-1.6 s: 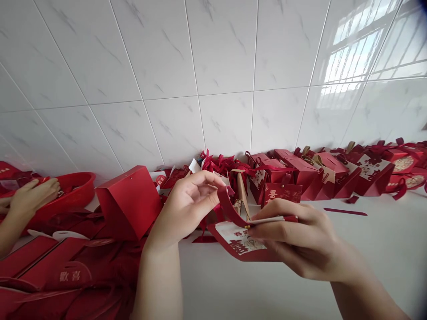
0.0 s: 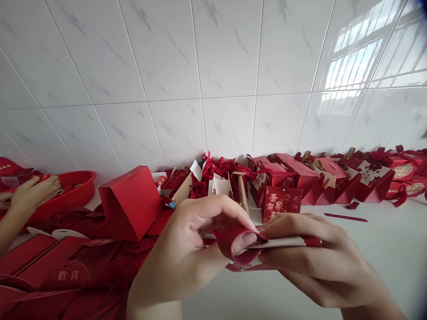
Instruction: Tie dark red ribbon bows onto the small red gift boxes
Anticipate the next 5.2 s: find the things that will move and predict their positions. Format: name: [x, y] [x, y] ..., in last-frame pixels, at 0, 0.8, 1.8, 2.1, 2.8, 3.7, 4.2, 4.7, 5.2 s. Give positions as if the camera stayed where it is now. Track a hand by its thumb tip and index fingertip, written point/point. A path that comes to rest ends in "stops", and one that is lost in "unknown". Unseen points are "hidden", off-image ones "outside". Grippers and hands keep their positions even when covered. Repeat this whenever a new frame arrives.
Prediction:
red gift box with white picture card: [270, 249] [275, 251] [279, 240] [282, 235] [283, 230] [269, 224] [280, 226] [276, 223] [272, 224]
dark red ribbon strap: [235, 245] [245, 283] [237, 263] [243, 248] [237, 230] [232, 229] [238, 223] [238, 216] [235, 213]
left hand: [256, 245]/[254, 237] [251, 269]/[269, 268] [251, 239]/[264, 259] [256, 240]/[267, 239] [256, 235]/[261, 210] [248, 232]/[262, 221] [257, 222]/[268, 216] [257, 218]/[262, 214] [254, 213]/[257, 212]
right hand: [280, 251]/[256, 263] [284, 259]/[264, 276] [275, 245]/[260, 254] [274, 238]/[262, 246] [273, 235]/[260, 238] [269, 227]/[269, 226] [267, 226]/[274, 212] [265, 223]/[264, 208] [265, 222]/[270, 202]

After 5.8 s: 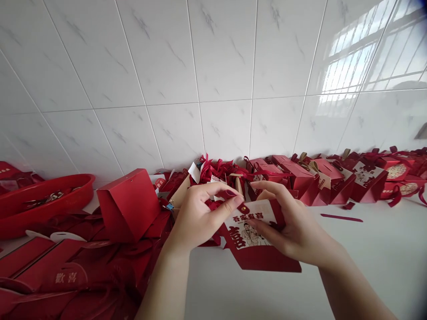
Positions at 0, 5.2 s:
red gift box with white picture card: [259, 235] [309, 204]
dark red ribbon strap: [234, 199] [310, 180]
left hand: [242, 196]/[243, 200] [207, 243]/[215, 233]
right hand: [256, 220]/[252, 189] [233, 195]/[235, 192]

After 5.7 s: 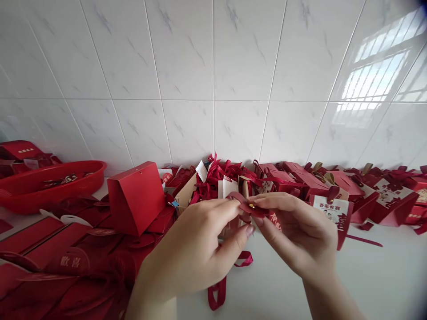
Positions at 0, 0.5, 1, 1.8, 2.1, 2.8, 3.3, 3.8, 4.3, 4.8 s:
dark red ribbon strap: [244, 204] [245, 195] [249, 193] [252, 191] [248, 192] [255, 191] [254, 193] [243, 191] [249, 197] [265, 221]
left hand: [250, 226]/[245, 235] [255, 211]/[242, 230] [253, 207]/[240, 227] [256, 211]/[243, 229] [246, 205]/[232, 221] [256, 206]/[246, 225] [257, 207]/[247, 221] [247, 209]/[250, 230] [248, 220]/[239, 224] [236, 233]/[273, 239]
right hand: [257, 220]/[256, 205] [261, 214]/[257, 207] [257, 216]/[260, 202] [265, 204]/[260, 204] [253, 205]/[252, 204] [264, 198]/[259, 204] [262, 201]/[260, 211] [260, 206]/[249, 211] [262, 217]/[257, 217] [263, 216]/[259, 219]

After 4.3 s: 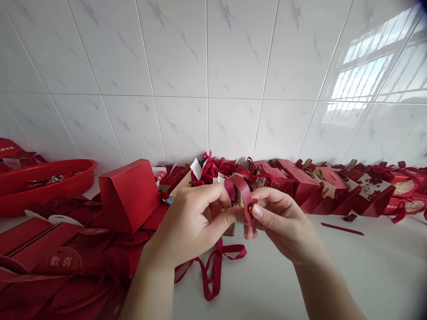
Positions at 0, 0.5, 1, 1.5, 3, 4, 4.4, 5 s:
dark red ribbon strap: [241, 191] [255, 211] [252, 235] [345, 190] [329, 167] [378, 156] [372, 157] [338, 156]
plain red gift box: [129, 196] [129, 196] [132, 192] [133, 189] [269, 197] [299, 227] [296, 227] [282, 232]
white illustrated card: hidden hidden [224, 187] [224, 187] [224, 187] [228, 185] [228, 186] [255, 174]
left hand: [240, 212]/[231, 216] [227, 223]/[260, 225] [143, 188]/[148, 191] [130, 168]/[96, 157] [276, 204]/[272, 204] [224, 194]/[223, 202] [226, 195]/[223, 202] [248, 188]/[249, 192]
right hand: [252, 209]/[247, 208] [253, 208]/[249, 210] [265, 210]/[260, 212] [284, 192]/[293, 187] [313, 171]/[321, 176] [351, 167]/[368, 171] [348, 165]/[362, 171] [324, 164]/[331, 169]

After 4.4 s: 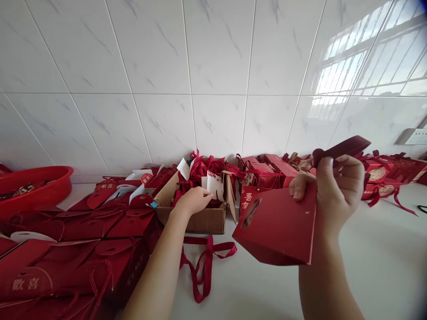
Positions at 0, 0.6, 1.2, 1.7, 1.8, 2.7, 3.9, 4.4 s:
dark red ribbon strap: [342, 149] [313, 150] [300, 151] [293, 158] [291, 159] [271, 163] [274, 158] [276, 159]
plain red gift box: [278, 223] [265, 229] [275, 222] [272, 211] [265, 210] [244, 192] [238, 191] [238, 191]
white illustrated card: [215, 186] [234, 173] [294, 222] [284, 203] [262, 191] [221, 169] [225, 175] [225, 175]
left hand: [213, 195]/[211, 202] [229, 187]/[230, 191] [274, 223]/[287, 207] [264, 206]/[264, 197] [253, 198]/[252, 193] [211, 169]/[209, 159] [217, 170]/[215, 161] [218, 172]/[214, 161]
right hand: [321, 159]/[334, 163] [300, 159]/[308, 163] [289, 159]/[294, 163] [284, 157]/[289, 164] unknown

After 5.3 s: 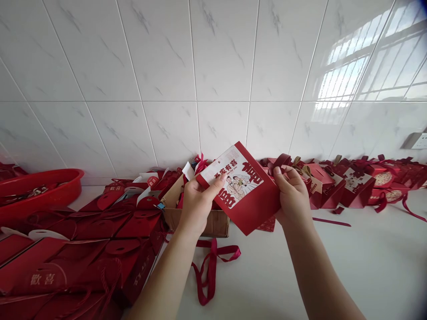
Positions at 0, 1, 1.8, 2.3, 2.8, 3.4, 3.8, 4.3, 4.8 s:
dark red ribbon strap: [280, 163] [282, 163] [281, 163] [278, 163] [275, 162] [267, 193] [264, 191] [260, 204] [226, 236]
plain red gift box: [244, 192] [243, 190] [243, 191] [240, 191] [240, 191] [244, 198] [247, 201] [264, 210] [258, 208]
white illustrated card: [232, 177] [230, 175] [230, 175] [228, 176] [228, 176] [247, 191] [247, 198] [274, 210] [251, 212]
left hand: [227, 176]/[223, 165] [224, 173]/[222, 161] [225, 174]/[221, 162] [227, 175]/[220, 163] [235, 180]/[224, 166] [252, 206]/[247, 190] [255, 208]/[251, 198] [256, 252]/[257, 199] [221, 214]/[237, 213]
right hand: [276, 165]/[279, 170] [276, 165]/[278, 171] [276, 166]/[278, 172] [273, 166]/[276, 172] [273, 164]/[274, 170] [265, 196]/[261, 199] [266, 198]/[266, 199] [268, 218]/[285, 211] [246, 230]/[264, 223]

